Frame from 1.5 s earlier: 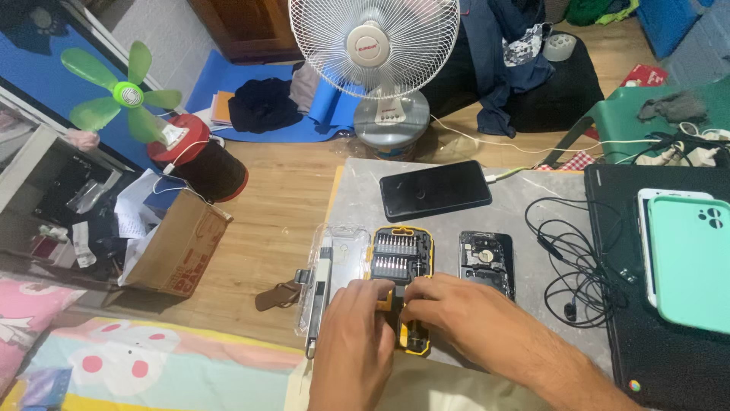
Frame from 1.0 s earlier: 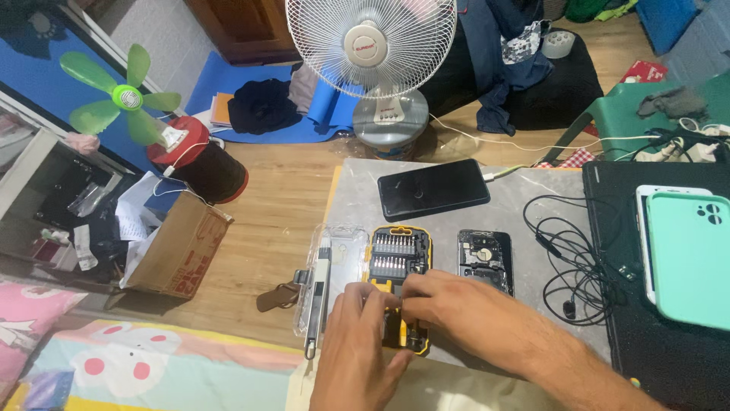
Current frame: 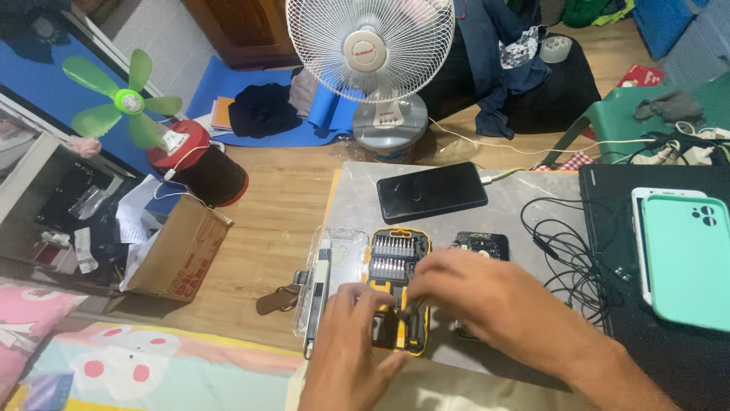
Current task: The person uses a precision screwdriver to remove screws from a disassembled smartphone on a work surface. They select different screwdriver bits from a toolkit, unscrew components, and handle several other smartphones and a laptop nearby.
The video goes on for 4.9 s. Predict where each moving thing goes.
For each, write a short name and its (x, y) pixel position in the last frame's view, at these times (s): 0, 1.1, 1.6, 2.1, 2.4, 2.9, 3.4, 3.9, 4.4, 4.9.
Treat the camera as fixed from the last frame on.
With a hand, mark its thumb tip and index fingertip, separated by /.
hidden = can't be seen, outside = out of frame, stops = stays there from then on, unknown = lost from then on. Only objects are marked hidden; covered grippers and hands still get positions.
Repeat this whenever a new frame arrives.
black and yellow precision screwdriver: (415, 306) (484, 254) (506, 252) (568, 242) (541, 246) (504, 252) (494, 253) (478, 258) (459, 258) (456, 264)
left hand: (401, 355)/(393, 294) (423, 291)/(414, 274) (382, 274)/(376, 259) (386, 272)/(378, 260) (384, 268)/(375, 246) (384, 277)/(374, 255) (389, 270)/(373, 262) (385, 272)/(369, 253) (388, 284)/(374, 260) (381, 283)/(375, 276)
right hand: (449, 319)/(419, 291) (500, 257)/(497, 242) (519, 255)/(530, 245) (583, 244)/(594, 243) (552, 247)/(561, 243) (514, 256)/(525, 242) (503, 257)/(513, 243) (483, 262)/(491, 248) (459, 268)/(472, 248) (458, 276)/(469, 253)

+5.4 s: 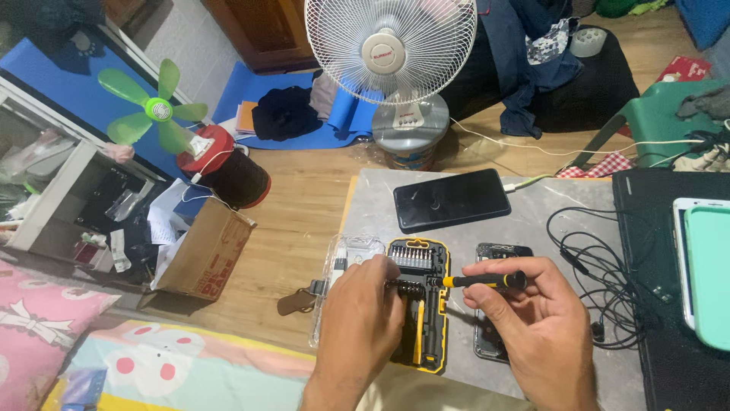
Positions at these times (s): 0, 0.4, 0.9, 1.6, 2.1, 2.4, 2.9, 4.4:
black and yellow precision screwdriver: (477, 281) (476, 281) (474, 282) (471, 280) (469, 281) (467, 282) (467, 283) (459, 246)
left hand: (393, 292)/(390, 277) (397, 278)/(394, 280) (401, 276)/(396, 271) (400, 282)/(395, 270) (391, 278)/(399, 268) (393, 288)/(399, 278) (399, 279)/(396, 279) (397, 265)/(395, 257)
right hand: (477, 293)/(491, 269) (476, 293)/(488, 271) (473, 293)/(485, 270) (472, 289)/(480, 271) (470, 291)/(477, 271) (469, 292)/(477, 271) (468, 291)/(474, 271) (462, 244)/(466, 233)

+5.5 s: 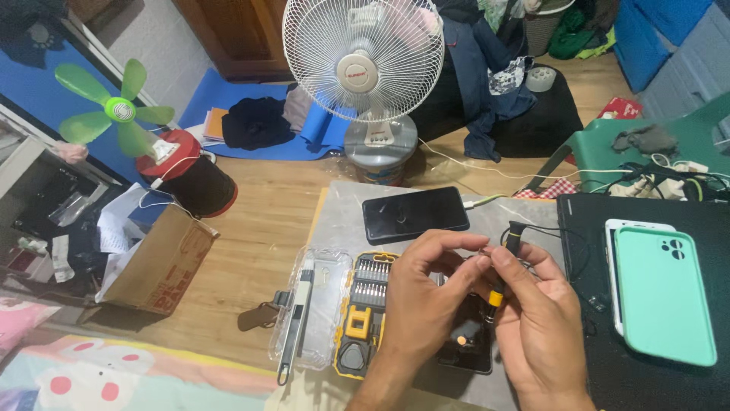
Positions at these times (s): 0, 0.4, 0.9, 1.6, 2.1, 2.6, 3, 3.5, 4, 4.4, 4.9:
black and yellow precision screwdriver: (504, 268) (512, 264) (559, 237) (552, 244) (556, 245) (555, 250) (588, 271) (562, 274) (567, 292) (551, 310) (541, 313)
small silver screwdriver bit: (485, 251) (476, 252) (460, 253) (464, 253) (466, 256) (470, 261) (503, 262) (491, 276) (495, 287) (485, 309) (480, 313)
left hand: (486, 261)/(484, 245) (472, 258)/(468, 249) (451, 256)/(452, 245) (459, 260)/(455, 249) (460, 266)/(457, 254) (475, 278)/(466, 255) (457, 356)/(450, 320) (463, 396)/(465, 356) (440, 335)/(438, 308) (438, 330)/(435, 273) (453, 333)/(453, 297)
right hand: (507, 257)/(510, 243) (519, 256)/(519, 243) (583, 241)/(591, 225) (575, 244)/(579, 231) (583, 241)/(580, 233) (580, 245)/(575, 241) (585, 264)/(626, 264) (560, 269)/(592, 261) (581, 281)/(594, 268) (552, 327)/(545, 293) (534, 327)/(534, 291)

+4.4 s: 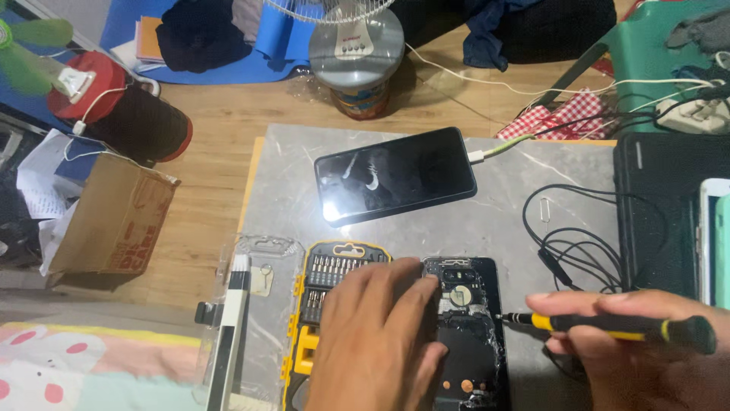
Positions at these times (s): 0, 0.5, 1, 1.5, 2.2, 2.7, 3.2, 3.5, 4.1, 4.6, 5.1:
black and yellow precision screwdriver: (599, 326) (581, 326) (578, 321) (596, 327) (575, 344) (550, 356) (533, 349) (546, 328) (584, 349) (551, 334) (543, 329)
small silver screwdriver bit: (498, 316) (491, 319) (491, 311) (492, 313) (490, 354) (485, 388) (474, 392) (464, 345) (485, 325) (465, 320) (460, 321)
left hand: (433, 356)/(428, 279) (454, 359)/(455, 311) (456, 368)/(456, 319) (456, 375)/(456, 326) outside/(453, 390) outside/(447, 395) outside/(443, 395) outside/(442, 402) outside/(457, 367) outside/(444, 356) outside/(446, 357)
right hand: (598, 349)/(592, 302) (568, 341)/(574, 295) (562, 323)/(581, 282) (598, 353)/(573, 296) (560, 346)/(570, 309) (555, 368)/(549, 331) (532, 359)/(533, 322) (541, 335)/(553, 299) (551, 353)/(558, 304) (543, 342)/(563, 313) (527, 341)/(551, 306)

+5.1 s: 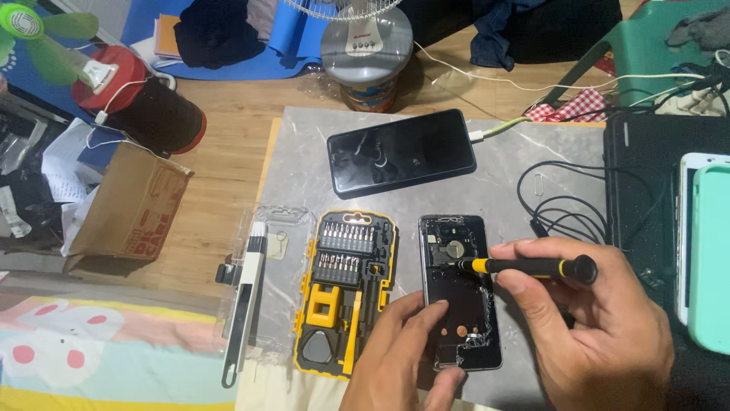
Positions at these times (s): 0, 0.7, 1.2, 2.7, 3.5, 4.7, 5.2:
black and yellow precision screwdriver: (525, 267) (578, 277) (554, 251) (455, 205) (597, 252) (583, 280) (550, 288)
small silver screwdriver bit: (453, 264) (475, 267) (471, 246) hidden (504, 248) (470, 307) (335, 306)
left hand: (450, 376)/(441, 305) (469, 382)/(453, 313) (471, 384)/(459, 311) (459, 382)/(447, 307) (495, 319)/(463, 264) (445, 321)/(439, 318) (325, 318)/(317, 312)
right hand: (511, 278)/(531, 247) (566, 276)/(603, 250) (540, 258)/(568, 231) (447, 228)/(457, 197) (638, 252)/(598, 239) (602, 282)/(595, 256) (552, 284)/(539, 261)

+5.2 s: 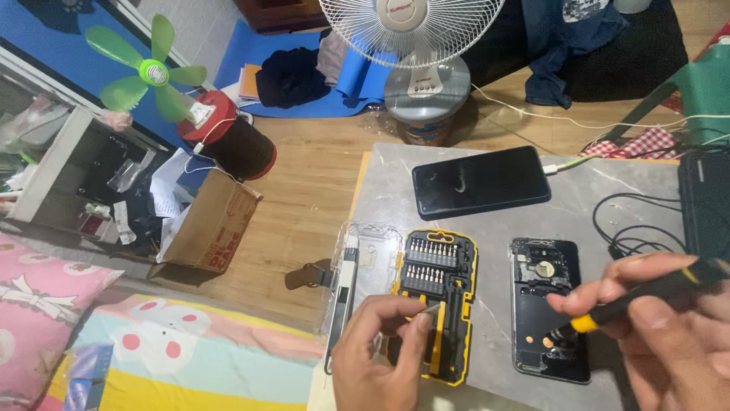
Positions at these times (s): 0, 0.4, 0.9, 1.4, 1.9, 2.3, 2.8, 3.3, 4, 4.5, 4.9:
black and yellow precision screwdriver: (639, 300) (546, 298) (459, 275) (523, 261) (481, 274) (444, 269) (440, 263) (438, 271) (442, 262) (435, 267) (427, 276)
small silver screwdriver bit: (430, 308) (419, 312) (422, 272) (475, 261) hidden hidden hidden hidden hidden hidden hidden
left hand: (421, 318)/(414, 312) (413, 319)/(404, 311) (404, 292)/(407, 271) (409, 292)/(389, 277) (414, 291)/(390, 275) (406, 297)/(387, 285) (405, 293)/(391, 274) (408, 300)/(392, 280) stops
right hand: (642, 296)/(625, 277) (541, 310)/(531, 283) (462, 295)/(438, 269) (491, 276)/(495, 262) (470, 288)/(467, 271) (436, 280)/(433, 257) (434, 277)/(429, 262) (437, 281)/(413, 251) (418, 275)/(428, 268) (423, 282)/(423, 264) (423, 291)/(427, 267)

